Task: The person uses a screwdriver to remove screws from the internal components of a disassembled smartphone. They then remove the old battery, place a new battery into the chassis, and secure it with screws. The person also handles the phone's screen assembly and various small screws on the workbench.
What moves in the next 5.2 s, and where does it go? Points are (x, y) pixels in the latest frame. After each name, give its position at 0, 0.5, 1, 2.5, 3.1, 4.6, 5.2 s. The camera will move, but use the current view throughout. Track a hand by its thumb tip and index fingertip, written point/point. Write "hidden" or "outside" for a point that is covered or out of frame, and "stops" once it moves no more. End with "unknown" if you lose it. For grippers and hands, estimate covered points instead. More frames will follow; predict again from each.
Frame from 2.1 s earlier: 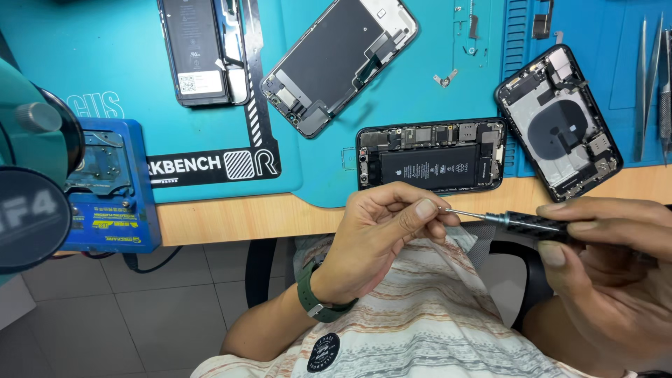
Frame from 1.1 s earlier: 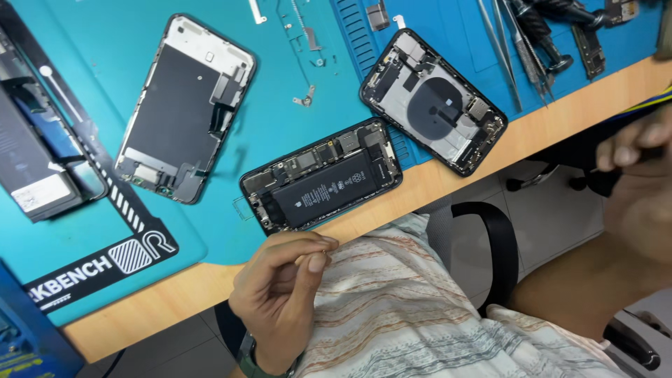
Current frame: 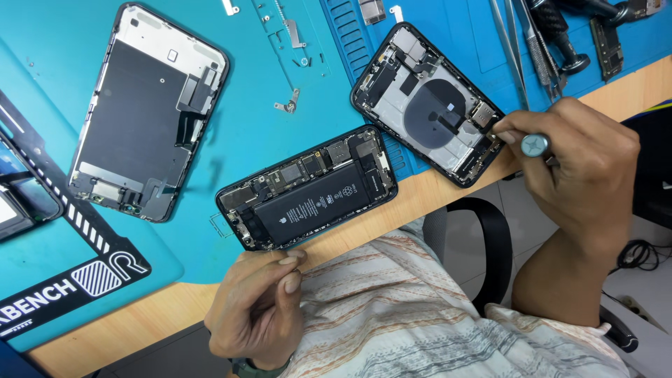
black and teal precision screwdriver: (540, 149) (540, 138) (532, 137) (619, 147) (636, 151) (504, 0) (490, 21)
tiny silver screw: hidden hidden hidden (563, 154) (598, 165) hidden hidden
left hand: (290, 272)/(286, 262) (290, 272)/(287, 261) (290, 273)/(286, 261) (288, 274)/(286, 263) (288, 277)/(285, 266) (231, 259)/(222, 251) (227, 261)/(219, 254)
right hand: (517, 120)/(506, 122) (517, 118)/(518, 120) (524, 119)/(520, 129) (565, 149)/(552, 148) (604, 166)/(577, 171) outside (486, 4)/outside

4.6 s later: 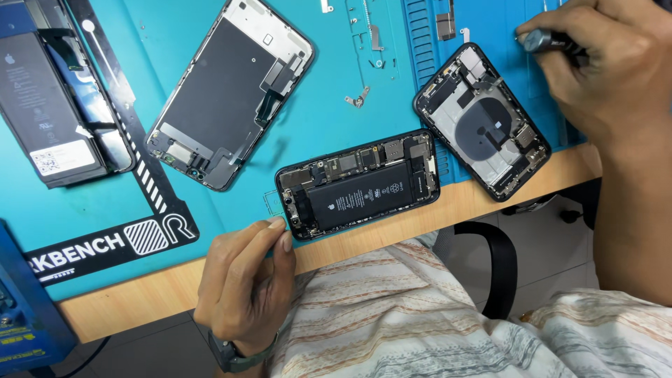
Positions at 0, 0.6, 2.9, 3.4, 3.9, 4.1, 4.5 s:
black and teal precision screwdriver: (550, 42) (534, 58) hidden (645, 89) (578, 189) (569, 185) (557, 180)
right hand: (543, 24)/(531, 26) (534, 43)/(523, 32) unknown

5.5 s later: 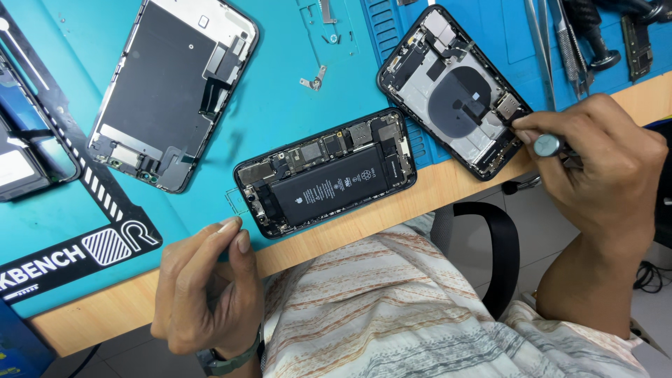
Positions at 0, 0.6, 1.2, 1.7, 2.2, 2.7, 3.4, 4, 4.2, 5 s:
black and teal precision screwdriver: (551, 147) (564, 152) (546, 154) outside outside outside (522, 9) (508, 310) (451, 303) (435, 240)
tiny silver screw: hidden hidden hidden (609, 153) (644, 185) (648, 177) hidden hidden hidden hidden
left hand: (236, 232)/(228, 229) (235, 233)/(229, 229) (237, 233)/(228, 229) (232, 233)/(228, 232) (240, 237)/(226, 225) (239, 235)/(234, 233) (292, 240)/(284, 233) (359, 267)/(357, 258) (375, 266)/(376, 258) (332, 250)/(356, 227)
right hand: (530, 123)/(525, 118) (536, 119)/(540, 122) (531, 120)/(525, 118) (621, 145)/(610, 145) (659, 183)/(639, 176) (663, 174)/(647, 170) outside/(500, 4) (467, 268)/(454, 238) (404, 273)/(394, 257) (376, 220)/(381, 214)

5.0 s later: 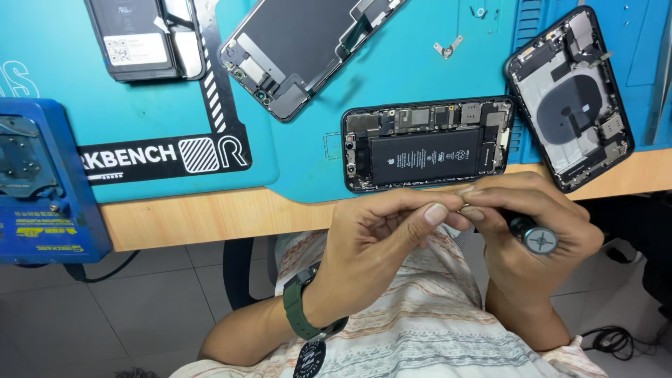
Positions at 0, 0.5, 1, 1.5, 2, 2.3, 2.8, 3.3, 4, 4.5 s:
black and teal precision screwdriver: (528, 232) (526, 237) (461, 138) (439, 123) (470, 215) (481, 224) (530, 201) (545, 208) (566, 216) (478, 115)
left hand: (438, 212)/(459, 199) (435, 216)/(459, 205) (417, 219)/(404, 164) (399, 217)/(380, 161) (412, 203)/(405, 160) (410, 210)/(398, 169) (404, 207)/(390, 152) (418, 209)/(393, 158) (438, 165)/(453, 135) (389, 115)/(410, 75)
right hand: (468, 200)/(471, 196) (464, 207)/(474, 196) (450, 106)/(437, 110) (441, 99)/(418, 103) (459, 200)/(431, 171) (472, 205)/(451, 182) (530, 210)/(507, 177) (505, 201)/(522, 180) (503, 209)/(652, 198) (436, 122)/(512, 91)

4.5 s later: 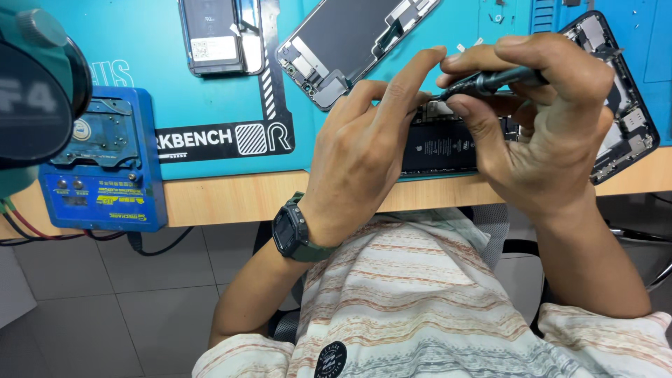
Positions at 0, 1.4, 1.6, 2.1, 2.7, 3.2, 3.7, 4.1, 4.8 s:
black and teal precision screwdriver: (489, 81) (443, 99) (445, 97) (448, 105) hidden hidden outside outside outside
left hand: (414, 98)/(432, 56) (454, 164)/(426, 116) (464, 181)/(427, 109) (463, 172)/(430, 113) (461, 164)/(430, 115) (452, 169)/(425, 133) (454, 173)/(432, 114) (461, 178)/(427, 128) (454, 179)/(421, 159)
right hand: (454, 95)/(515, 53) (419, 98)/(466, 80) (417, 103)/(474, 90) (432, 115)/(459, 84) (424, 113)/(462, 84) (458, 103)/(420, 77) outside outside (644, 22)/(651, 21)

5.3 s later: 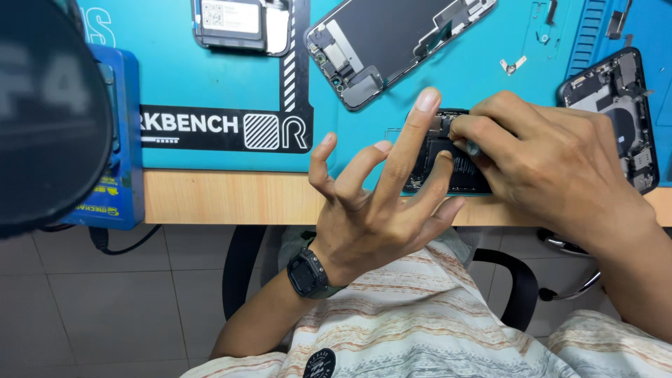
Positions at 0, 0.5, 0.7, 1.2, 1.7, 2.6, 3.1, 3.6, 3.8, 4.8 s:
black and teal precision screwdriver: (475, 149) (473, 151) (470, 152) (496, 132) (511, 136) (551, 148) (533, 158) (525, 146) (498, 146) (487, 146)
left hand: (465, 189)/(438, 171) (460, 181)/(441, 169) (462, 183)/(442, 170) (460, 179)/(444, 169) (476, 188)/(449, 166) (476, 185)/(453, 150) (474, 187)/(452, 150) (474, 181)/(452, 152) (471, 186)/(452, 145) (462, 185)/(441, 157)
right hand: (489, 122)/(468, 129) (502, 122)/(463, 129) (437, 174)/(467, 135) (475, 128)/(469, 131) (597, 108)/(589, 99) (500, 135)/(603, 123) (481, 152)/(542, 140) (499, 157)/(535, 117) (485, 166)/(511, 126) (477, 163)/(472, 121)

